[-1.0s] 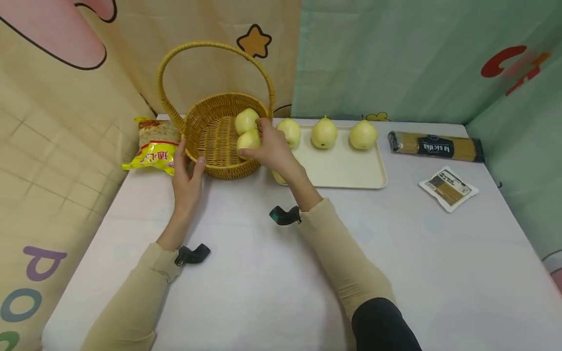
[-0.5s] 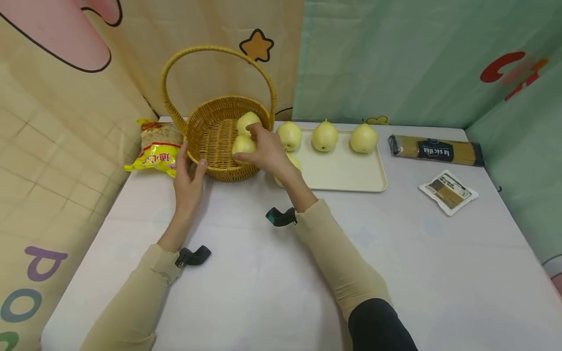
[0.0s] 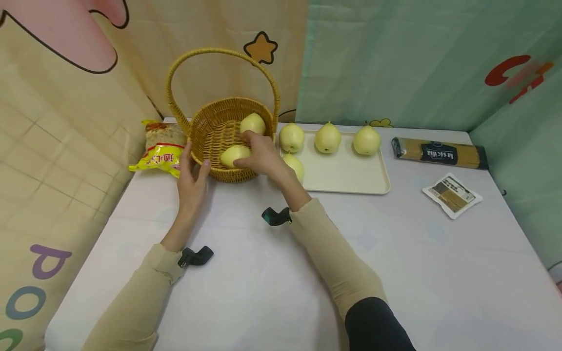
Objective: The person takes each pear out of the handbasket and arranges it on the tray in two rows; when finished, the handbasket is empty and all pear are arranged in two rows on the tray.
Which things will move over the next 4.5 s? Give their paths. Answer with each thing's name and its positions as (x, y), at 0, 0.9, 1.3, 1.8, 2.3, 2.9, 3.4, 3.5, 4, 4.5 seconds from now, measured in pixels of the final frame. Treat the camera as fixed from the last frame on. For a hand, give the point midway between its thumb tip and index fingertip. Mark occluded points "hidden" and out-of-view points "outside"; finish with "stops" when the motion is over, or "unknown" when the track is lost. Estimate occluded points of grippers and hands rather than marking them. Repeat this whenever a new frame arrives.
pale yellow pear: (235, 157) (231, 157) (231, 150) (245, 142) (273, 147) (312, 161) (326, 167) (326, 168) (329, 173) (330, 174)
right hand: (234, 149) (224, 157) (224, 148) (238, 136) (269, 142) (310, 154) (325, 161) (325, 163) stops

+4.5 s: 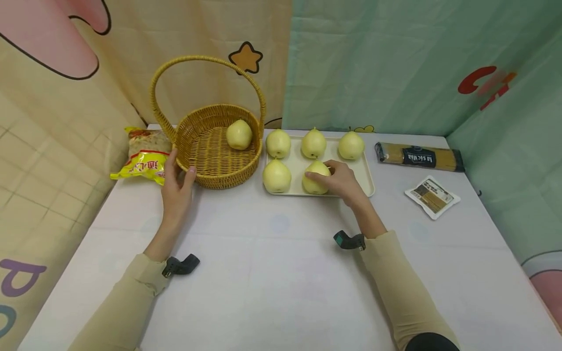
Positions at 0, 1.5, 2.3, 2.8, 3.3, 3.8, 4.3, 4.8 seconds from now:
right hand: (313, 171) (326, 149) (299, 147) (255, 143) (228, 134) (225, 118) (224, 126) (221, 131)

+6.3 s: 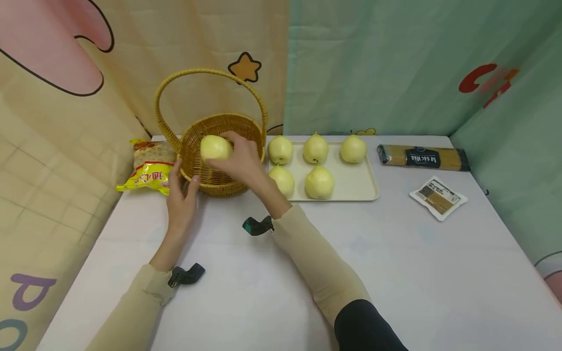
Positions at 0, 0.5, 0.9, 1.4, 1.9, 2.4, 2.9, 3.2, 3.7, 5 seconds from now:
pale yellow pear: (215, 150) (227, 152) (255, 155) (296, 153) (340, 160) (358, 180) (363, 183) (365, 182) (369, 182) (370, 182)
right hand: (210, 148) (221, 148) (250, 149) (294, 148) (338, 153) (359, 172) (364, 177) (363, 173) (367, 167) (381, 173)

